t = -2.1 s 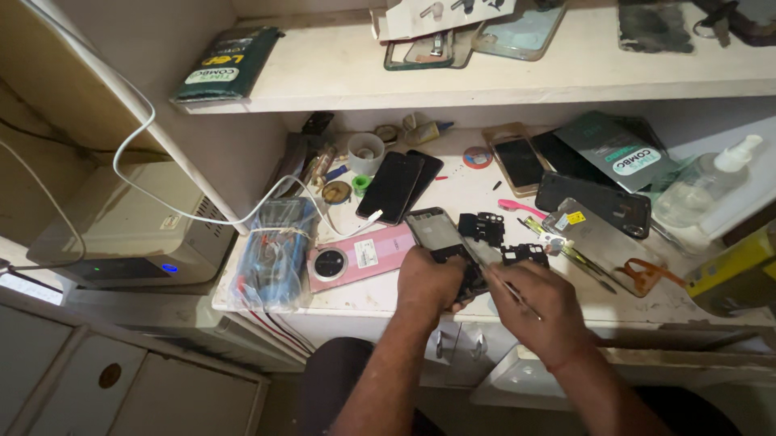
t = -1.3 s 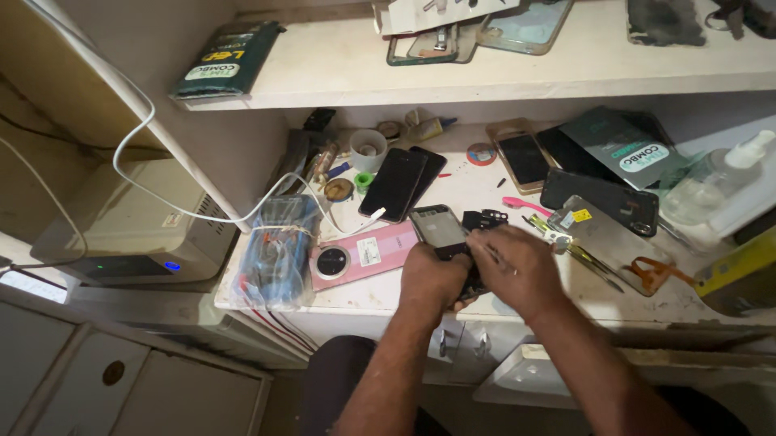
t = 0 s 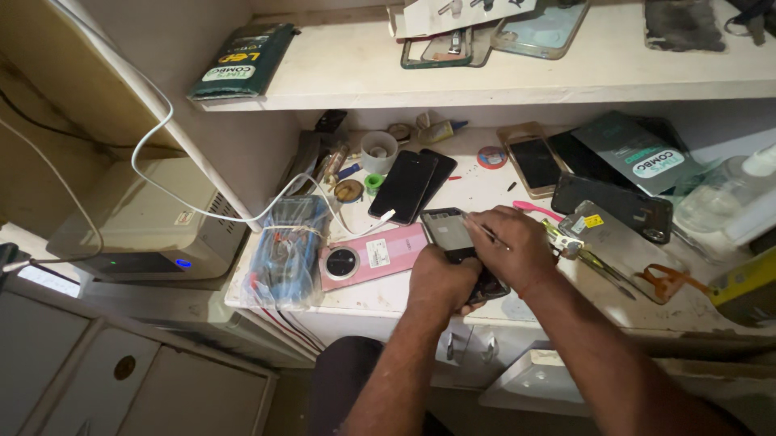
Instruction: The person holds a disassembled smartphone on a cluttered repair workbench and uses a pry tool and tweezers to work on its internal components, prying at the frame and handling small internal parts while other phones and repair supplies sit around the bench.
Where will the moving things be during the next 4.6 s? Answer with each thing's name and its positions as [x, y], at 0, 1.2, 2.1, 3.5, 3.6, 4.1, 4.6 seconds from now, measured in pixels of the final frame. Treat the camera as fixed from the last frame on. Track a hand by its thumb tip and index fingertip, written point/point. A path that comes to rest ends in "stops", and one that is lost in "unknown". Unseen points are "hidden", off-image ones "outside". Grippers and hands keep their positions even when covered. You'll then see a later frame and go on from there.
thin metal pry tool: [486, 231] [501, 216] [498, 221] [535, 294] [543, 311] [521, 279] [516, 261]
right hand: [469, 225]/[469, 218] [476, 217]/[476, 209] [473, 217]/[474, 211] [520, 290]/[525, 280] [520, 303]/[524, 292] [499, 270]/[502, 258] [494, 256]/[495, 243]

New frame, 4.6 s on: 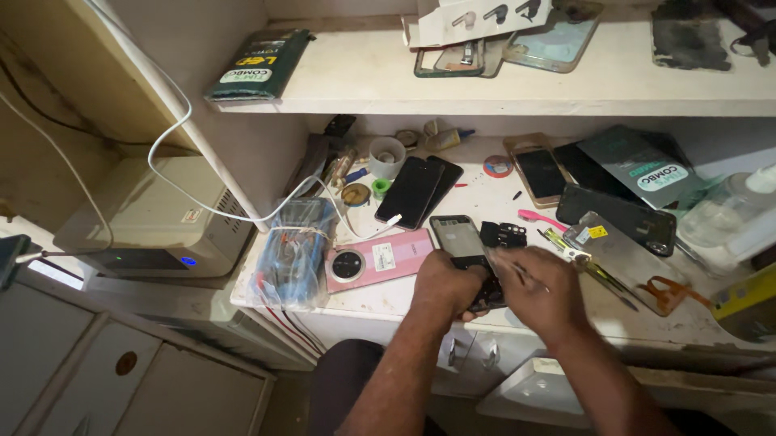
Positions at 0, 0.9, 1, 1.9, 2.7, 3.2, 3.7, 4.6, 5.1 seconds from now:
thin metal pry tool: [519, 270] [499, 240] [507, 255] [527, 303] [513, 268] [514, 270] [525, 295] [499, 240] [550, 340]
right hand: [497, 264]/[499, 251] [483, 234]/[485, 225] [488, 246]/[491, 235] [506, 293]/[511, 280] [491, 259]/[491, 248] [492, 261]/[493, 249] [503, 284]/[502, 272] [480, 234]/[483, 232] [523, 328]/[529, 316]

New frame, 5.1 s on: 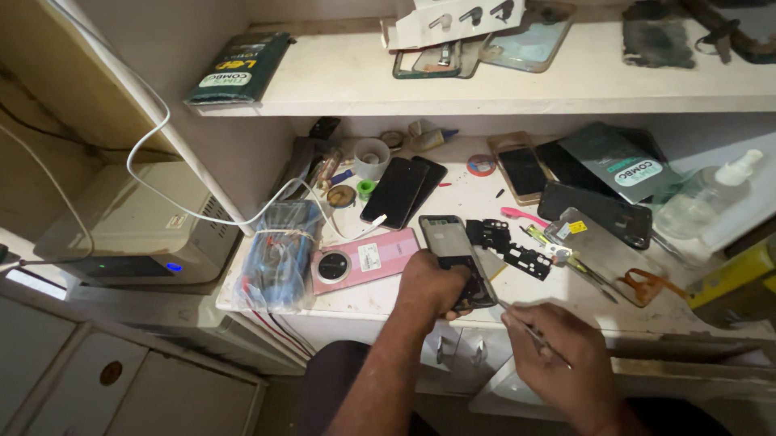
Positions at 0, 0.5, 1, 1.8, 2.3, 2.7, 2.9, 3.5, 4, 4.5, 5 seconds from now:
thin metal pry tool: [535, 334] [563, 304] [565, 322] [560, 385] [556, 373] [562, 341] [611, 341] [519, 266] [532, 280] stops
pink toothbrush: [531, 218] [531, 218] [531, 218] [531, 218] [531, 218] [531, 218] [531, 218] [531, 218] [528, 216] [538, 183] [561, 181]
right hand: [509, 323]/[514, 311] [526, 299]/[525, 310] [525, 309]/[521, 318] [534, 363]/[531, 339] [538, 364]/[528, 336] [548, 343]/[545, 308] [597, 315]/[572, 301] [520, 275]/[527, 264] [533, 217]/[532, 214] [529, 191]/[529, 177] [556, 171]/[566, 160]

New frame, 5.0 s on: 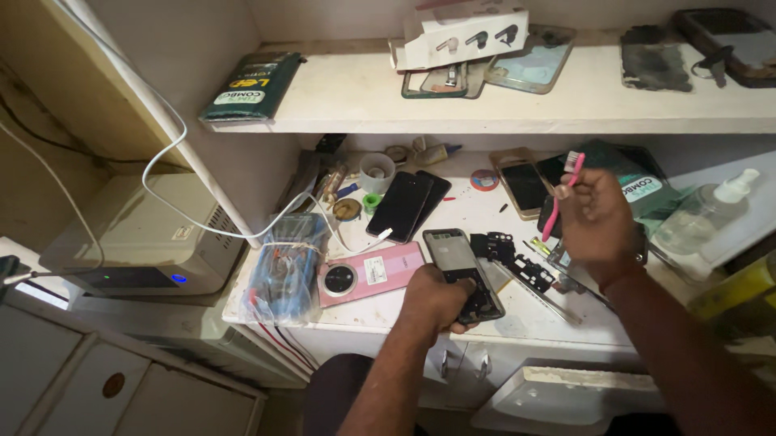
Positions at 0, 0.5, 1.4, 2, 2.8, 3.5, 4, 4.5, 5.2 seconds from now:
pink toothbrush: [563, 196] [612, 181] [547, 325] [536, 334] [544, 326] [545, 341] [537, 321] [535, 300] [527, 264]
right hand: [557, 187]/[567, 176] [605, 181]/[617, 171] [543, 333]/[540, 328] [540, 341]/[534, 330] [544, 336]/[539, 329] [552, 349]/[542, 336] [540, 325]/[538, 324] [539, 304]/[536, 303] [526, 266]/[523, 265]

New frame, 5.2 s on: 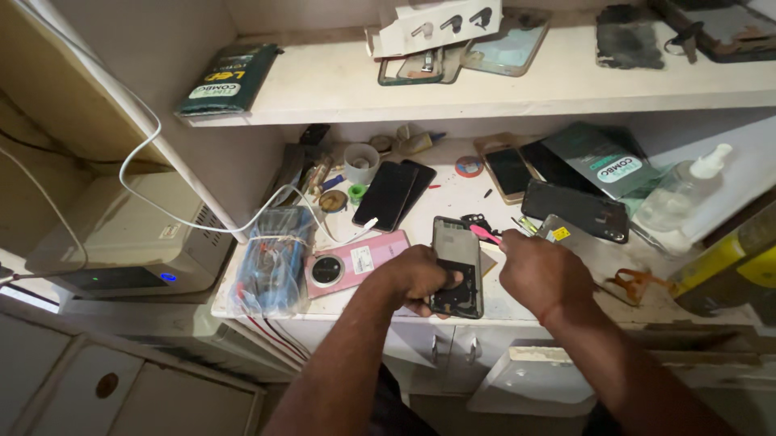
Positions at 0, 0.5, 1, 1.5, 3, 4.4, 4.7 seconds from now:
pink toothbrush: [514, 248] [514, 247] [516, 249] [513, 250] [519, 253] [510, 251] [516, 301]
right hand: [513, 250]/[511, 249] [517, 251]/[512, 249] [515, 249]/[514, 251] [510, 249]/[513, 251] [520, 252]/[530, 250] [506, 248]/[518, 246] [517, 300]/[532, 302]

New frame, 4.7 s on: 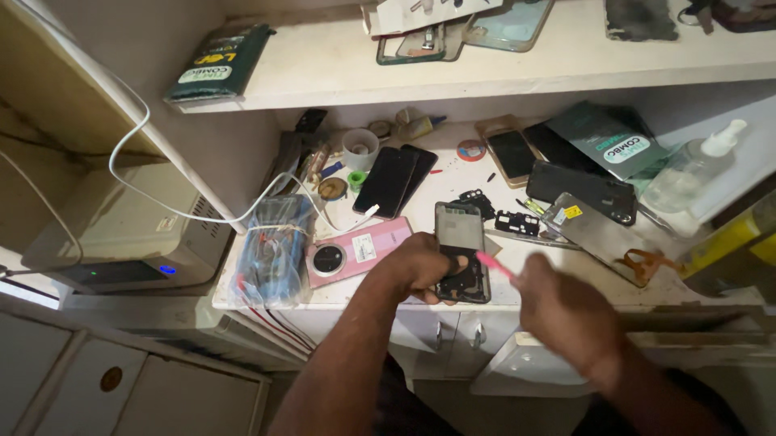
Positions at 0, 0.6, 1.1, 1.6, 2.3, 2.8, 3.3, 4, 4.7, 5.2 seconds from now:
pink toothbrush: [520, 286] [515, 321] [519, 323] [507, 317] [499, 328] [480, 325] [477, 313] [485, 297] [481, 287] [467, 225]
left hand: [465, 262]/[455, 271] [466, 261]/[457, 267] [466, 261]/[455, 269] [466, 261]/[459, 269] [466, 259]/[456, 271] [464, 258]/[453, 268] [457, 250]/[458, 269] [447, 284]/[454, 277] [443, 283]/[453, 278] [440, 281]/[448, 276]
right hand: [521, 285]/[536, 287] [513, 328]/[529, 329] [523, 330]/[535, 327] [510, 325]/[516, 320] [499, 342]/[501, 337] [487, 341]/[484, 333] [494, 334]/[479, 318] [504, 323]/[476, 286] [505, 321]/[473, 276] [480, 253]/[465, 218]

